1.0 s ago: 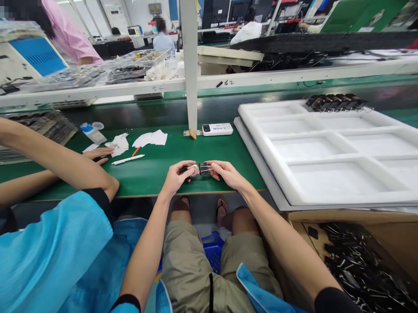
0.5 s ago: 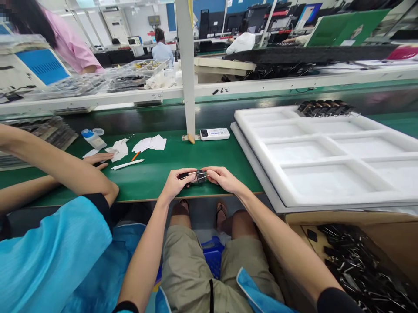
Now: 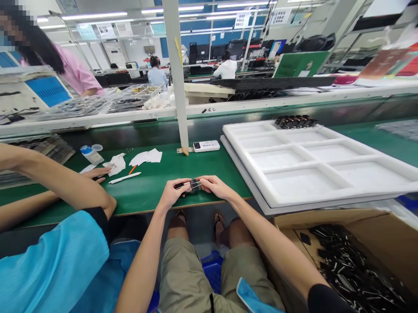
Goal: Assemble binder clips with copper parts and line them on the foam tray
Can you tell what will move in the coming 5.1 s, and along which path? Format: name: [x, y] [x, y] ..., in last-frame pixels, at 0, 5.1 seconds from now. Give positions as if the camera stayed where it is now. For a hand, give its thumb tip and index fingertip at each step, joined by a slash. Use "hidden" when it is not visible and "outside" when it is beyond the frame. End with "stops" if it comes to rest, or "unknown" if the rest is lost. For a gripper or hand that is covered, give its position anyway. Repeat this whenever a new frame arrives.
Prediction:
left hand: [191, 185]/[192, 181] [186, 178]/[187, 180]

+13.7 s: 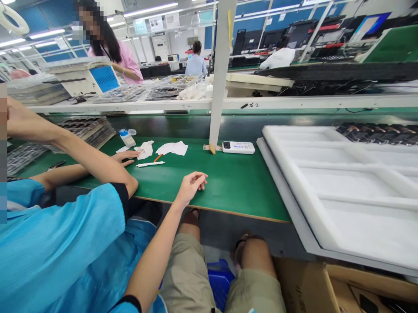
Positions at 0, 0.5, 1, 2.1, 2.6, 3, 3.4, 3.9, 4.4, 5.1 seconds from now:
black binder clip: hidden hidden hidden hidden hidden hidden [358, 283] [263, 208] [203, 161] [214, 149]
left hand: [206, 176]/[207, 177] [206, 176]/[207, 177] [206, 176]/[207, 177] [209, 176]/[210, 174] [210, 176]/[212, 175] [211, 175]/[212, 175] [210, 176]/[210, 175] [209, 177]/[210, 178] [207, 166]/[203, 163] [219, 149]/[217, 151]

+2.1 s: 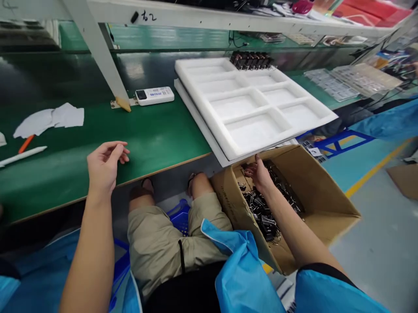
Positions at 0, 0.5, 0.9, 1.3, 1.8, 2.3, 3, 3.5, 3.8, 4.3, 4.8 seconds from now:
black binder clip: hidden hidden hidden [245, 170] [192, 154] [112, 130] [121, 109] [118, 108] [121, 111] [124, 110] [125, 114]
left hand: [124, 146]/[126, 143] [126, 145]/[129, 144] [127, 145]/[129, 144] [125, 146]/[126, 145] [124, 148]/[128, 148] [120, 135]/[114, 133] [126, 107]/[127, 110] [119, 107]/[121, 110] [118, 105]/[121, 110] [120, 109]/[118, 110] [121, 112]/[120, 115]
right hand: [255, 156]/[250, 164] [247, 155]/[246, 161] [242, 157]/[241, 161] [252, 161]/[248, 165] unknown

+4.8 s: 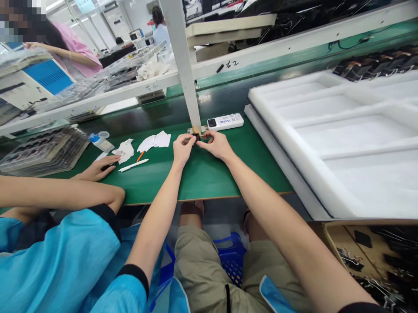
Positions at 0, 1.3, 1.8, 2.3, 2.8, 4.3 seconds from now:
black binder clip: [198, 137] [199, 140] [199, 141] [201, 145] [202, 147] [204, 141]
left hand: [196, 136]/[194, 138] [196, 136]/[196, 134] [200, 138]/[199, 136] [202, 141]/[201, 141] [203, 141]/[198, 146] [201, 143]/[202, 139]
right hand: [198, 143]/[201, 138] [198, 145]/[197, 143] [197, 146]/[199, 148] [199, 149]/[197, 149] [197, 152]/[196, 150] [202, 146]/[200, 137]

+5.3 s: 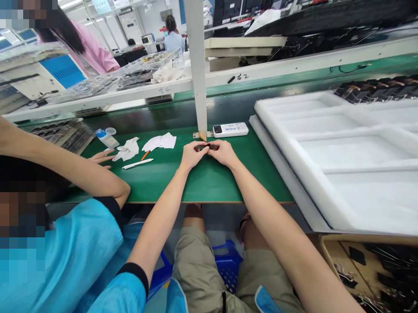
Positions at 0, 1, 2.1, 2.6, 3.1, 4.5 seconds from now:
black binder clip: [208, 146] [209, 147] [212, 155] [213, 155] [217, 152] [216, 153]
left hand: [208, 148]/[208, 145] [208, 147]/[208, 146] [214, 152]/[214, 153] [214, 151]/[215, 153] [215, 154]/[213, 152] [216, 157]/[214, 157]
right hand: [207, 151]/[204, 146] [205, 152]/[206, 145] [214, 136]/[210, 152] [215, 139]/[214, 153] [220, 137]/[220, 149] [221, 135]/[219, 149]

